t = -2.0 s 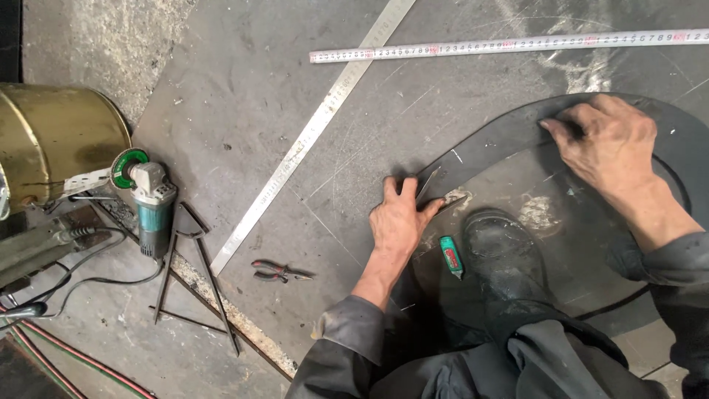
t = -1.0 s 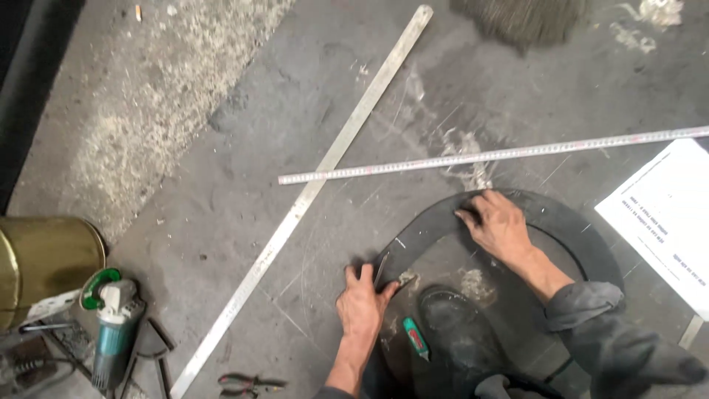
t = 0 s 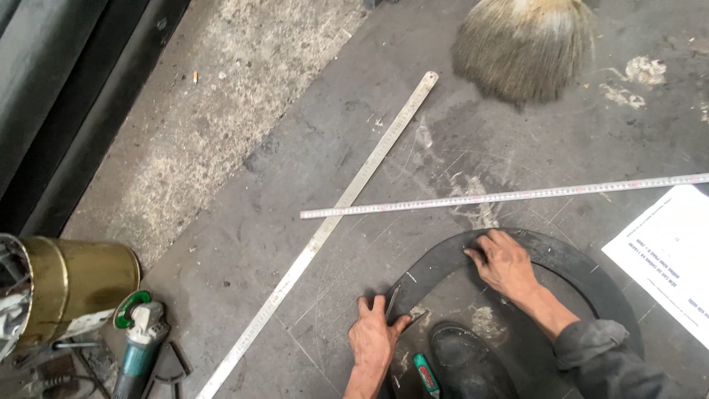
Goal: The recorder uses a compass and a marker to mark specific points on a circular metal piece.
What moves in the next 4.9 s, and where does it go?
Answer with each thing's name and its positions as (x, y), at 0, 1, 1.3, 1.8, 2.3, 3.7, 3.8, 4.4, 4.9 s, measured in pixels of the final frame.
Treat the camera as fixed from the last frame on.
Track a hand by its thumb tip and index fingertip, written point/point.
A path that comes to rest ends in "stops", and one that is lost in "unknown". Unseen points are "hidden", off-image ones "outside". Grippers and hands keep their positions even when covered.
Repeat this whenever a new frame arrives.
dark flat ring: (456, 252) (460, 258) (471, 248) (472, 247) (471, 248) (466, 254) (470, 253) (487, 255) (457, 257)
small metal compass divider: (394, 309) (404, 310) (403, 313) (402, 312) (402, 313) (399, 312) (400, 310) (410, 322) (392, 315)
left hand: (409, 317)/(383, 300) (414, 319)/(390, 302) (414, 320)/(392, 304) (414, 321)/(391, 304) (415, 321)/(391, 304) (416, 319)/(383, 299) (416, 319)/(382, 299) (424, 333)/(393, 316) (405, 307)/(388, 307)
right hand: (469, 250)/(481, 247) (468, 266)/(477, 261) (443, 274)/(455, 268) (444, 273)/(453, 268) (444, 273)/(453, 269) (413, 296)/(429, 285) (422, 291)/(435, 286) (516, 274)/(534, 246) (467, 255)/(481, 250)

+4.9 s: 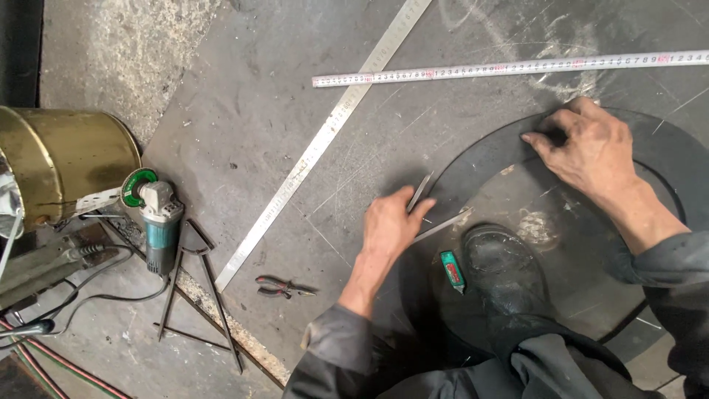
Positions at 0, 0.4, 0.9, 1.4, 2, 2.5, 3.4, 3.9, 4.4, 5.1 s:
dark flat ring: (515, 142) (517, 138) (518, 139) (516, 136) (537, 125) (566, 122) (564, 115) (571, 119) (603, 131) (559, 114)
small metal compass divider: (420, 211) (458, 175) (457, 176) (457, 175) (455, 175) (457, 172) (456, 169) (462, 171) (443, 182) (402, 198)
left hand: (436, 202)/(415, 200) (478, 161)/(452, 164) (475, 163)/(453, 169) (469, 162)/(451, 167) (468, 159)/(447, 161) (469, 155)/(446, 156) (484, 169)/(442, 150) (487, 176)/(445, 150) (464, 187)/(419, 170) (427, 186)/(399, 190)
right hand: (528, 138)/(550, 131) (529, 135)/(548, 131) (536, 132)/(551, 129) (535, 130)/(550, 127) (536, 137)/(549, 129) (600, 126)/(615, 127) (592, 114)/(608, 122) (589, 113)/(610, 124) (632, 184)/(695, 164) (591, 132)/(624, 109)

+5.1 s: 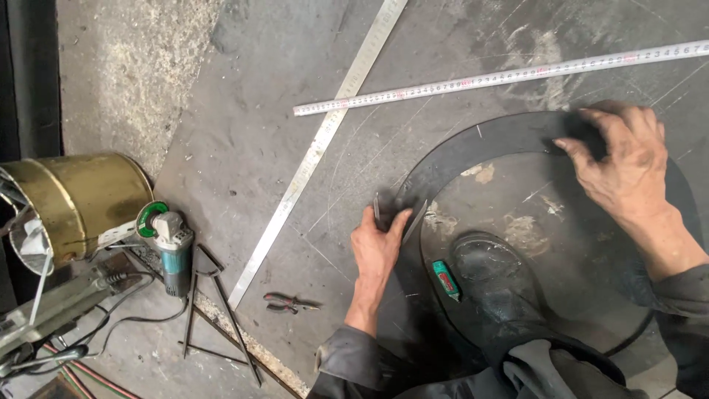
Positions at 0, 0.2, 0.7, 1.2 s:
small metal compass divider: (388, 225) (394, 213) (396, 211) (421, 216)
left hand: (409, 211)/(385, 216) (419, 208)/(387, 202) (423, 208)/(386, 199) (425, 191)/(425, 196)
right hand: (561, 145)/(590, 122) (565, 135)/(580, 122) (566, 123)/(580, 121) (527, 196)/(530, 193)

